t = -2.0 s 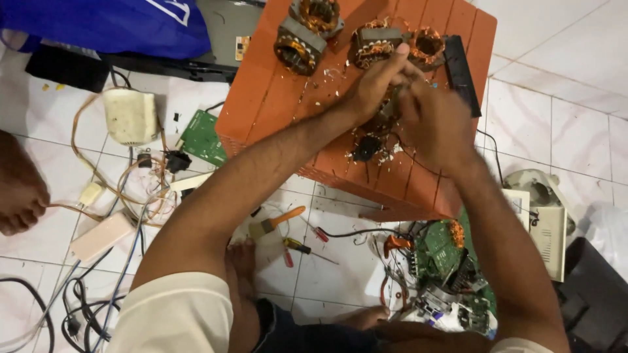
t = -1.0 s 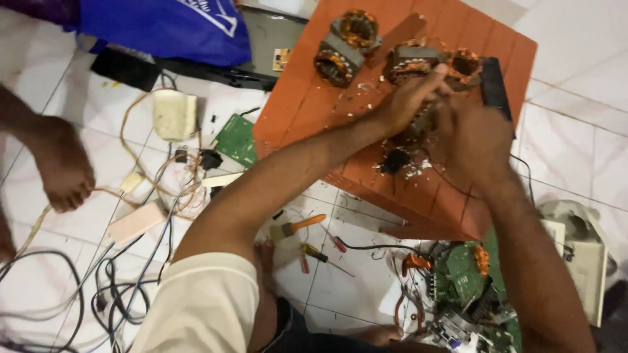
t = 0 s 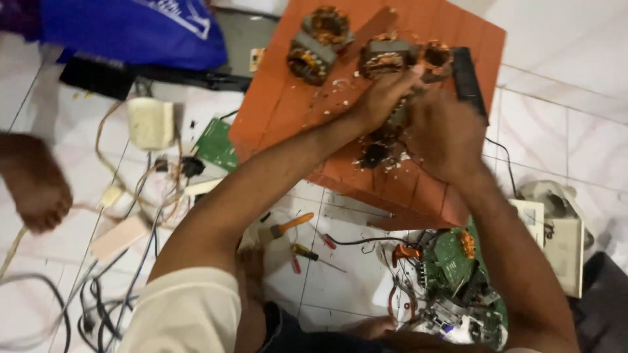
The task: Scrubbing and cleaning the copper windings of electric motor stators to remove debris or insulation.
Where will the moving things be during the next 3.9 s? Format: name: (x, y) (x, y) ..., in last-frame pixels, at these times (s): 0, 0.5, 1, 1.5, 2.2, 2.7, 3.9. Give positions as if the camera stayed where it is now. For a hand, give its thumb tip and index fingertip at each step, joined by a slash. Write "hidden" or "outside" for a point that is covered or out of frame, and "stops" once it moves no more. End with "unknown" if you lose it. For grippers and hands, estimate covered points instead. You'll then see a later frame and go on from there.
dark flat scraping blade: hidden (431, 91) hidden hidden (476, 91) (472, 59) hidden
left hand: (416, 69)/(430, 94) (417, 76)/(436, 99) (416, 70)/(434, 99) (414, 66)/(435, 100) (463, 85)/(469, 75) (455, 62)/(454, 53) outside
right hand: (418, 105)/(423, 119) (439, 95)/(437, 109) (414, 109)/(422, 121) (424, 119)/(428, 133) (481, 78)/(473, 103) (482, 78)/(486, 102) (440, 74)/(436, 80)

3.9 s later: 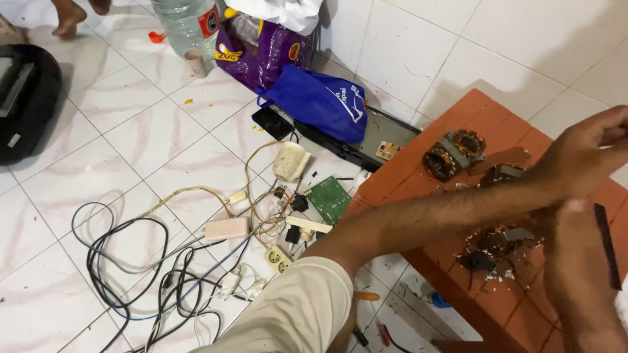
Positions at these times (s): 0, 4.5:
grey motor stator with copper windings: (508, 240) (551, 210)
left hand: outside (546, 241)/(542, 200)
right hand: (562, 207)/(554, 212) (575, 208)/(572, 197)

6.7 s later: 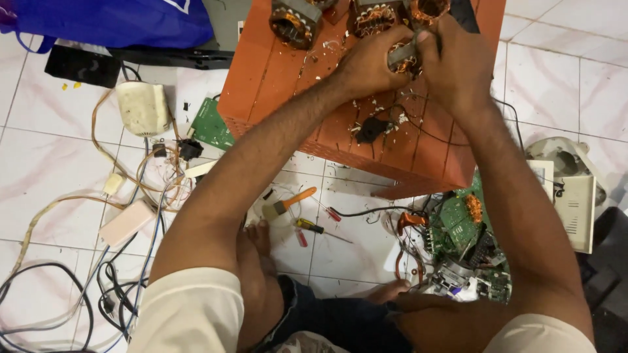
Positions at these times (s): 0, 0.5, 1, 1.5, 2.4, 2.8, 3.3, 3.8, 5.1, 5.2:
left hand: (402, 79)/(415, 44) (401, 79)/(413, 50) (405, 73)/(412, 57) (406, 74)/(412, 49) (406, 70)/(411, 43) (414, 70)/(411, 40) (412, 69)/(413, 36) (418, 74)/(419, 36) (414, 72)/(422, 36) (413, 70)/(419, 43)
right hand: (426, 35)/(436, 38) (420, 42)/(426, 36) (408, 52)/(418, 52) (418, 45)/(427, 54) (412, 46)/(425, 56) (424, 29)/(437, 38) (402, 53)/(418, 67) (430, 33)/(437, 47) (432, 39)/(437, 53) (424, 46)/(429, 64)

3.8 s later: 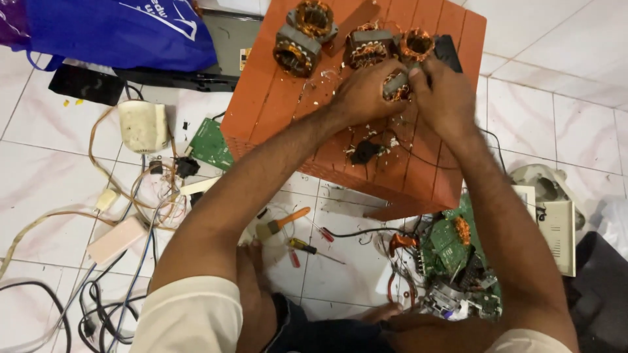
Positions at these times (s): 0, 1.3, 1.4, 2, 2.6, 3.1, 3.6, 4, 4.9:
left hand: (405, 105)/(405, 73) (402, 103)/(408, 73) (401, 102)/(405, 79) (402, 103)/(403, 75) (403, 102)/(404, 72) (398, 103)/(405, 77) (397, 106)/(401, 78) (400, 104)/(397, 88) (401, 104)/(409, 69)
right hand: (414, 71)/(421, 82) (417, 75)/(421, 88) (409, 82)/(415, 97) (407, 78)/(421, 92) (415, 68)/(427, 83) (405, 79)/(415, 88) (411, 80)/(423, 90) (392, 93)/(393, 98) (419, 70)/(426, 82)

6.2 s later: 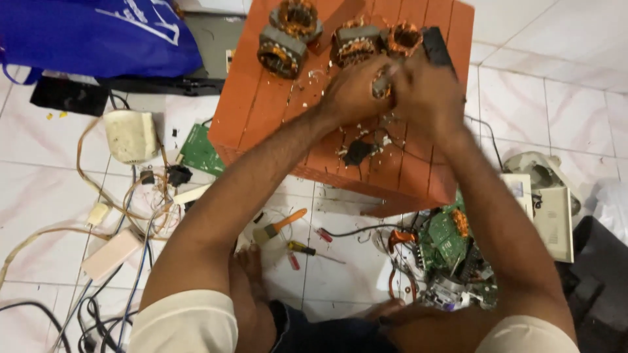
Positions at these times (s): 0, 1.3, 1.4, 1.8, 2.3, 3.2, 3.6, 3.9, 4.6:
left hand: (386, 102)/(397, 73) (394, 99)/(395, 73) (386, 98)/(392, 78) (396, 93)/(396, 72) (388, 93)/(398, 75) (389, 89)/(391, 80) (383, 88)/(397, 70) (391, 93)/(394, 76) (386, 89)/(393, 80)
right hand: (398, 69)/(404, 88) (394, 75)/(402, 92) (390, 78)/(401, 100) (401, 64)/(414, 73) (386, 80)/(400, 96) (390, 73)/(406, 88) (379, 79)/(395, 93) (390, 75)/(402, 97) (384, 75)/(400, 98)

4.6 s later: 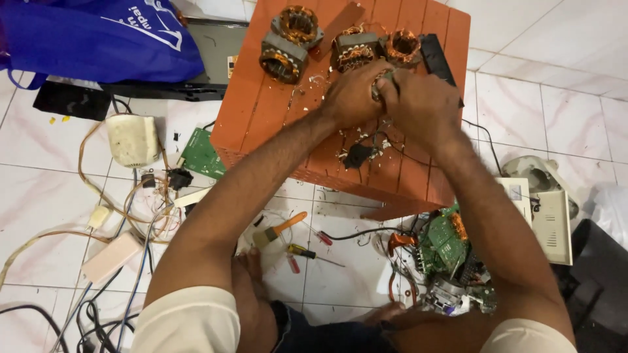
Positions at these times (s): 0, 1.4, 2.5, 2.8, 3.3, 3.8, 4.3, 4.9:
left hand: (388, 92)/(394, 83) (391, 101)/(396, 65) (387, 94)/(398, 76) (392, 97)/(399, 75) (392, 99)/(401, 69) (384, 91)/(392, 81) (395, 97)/(398, 63) (394, 99)/(392, 85)
right hand: (386, 79)/(401, 101) (406, 63)/(415, 74) (390, 82)/(405, 100) (389, 80)/(397, 106) (400, 62)/(416, 76) (387, 78)/(403, 98) (407, 60)/(420, 71) (387, 77)/(400, 96)

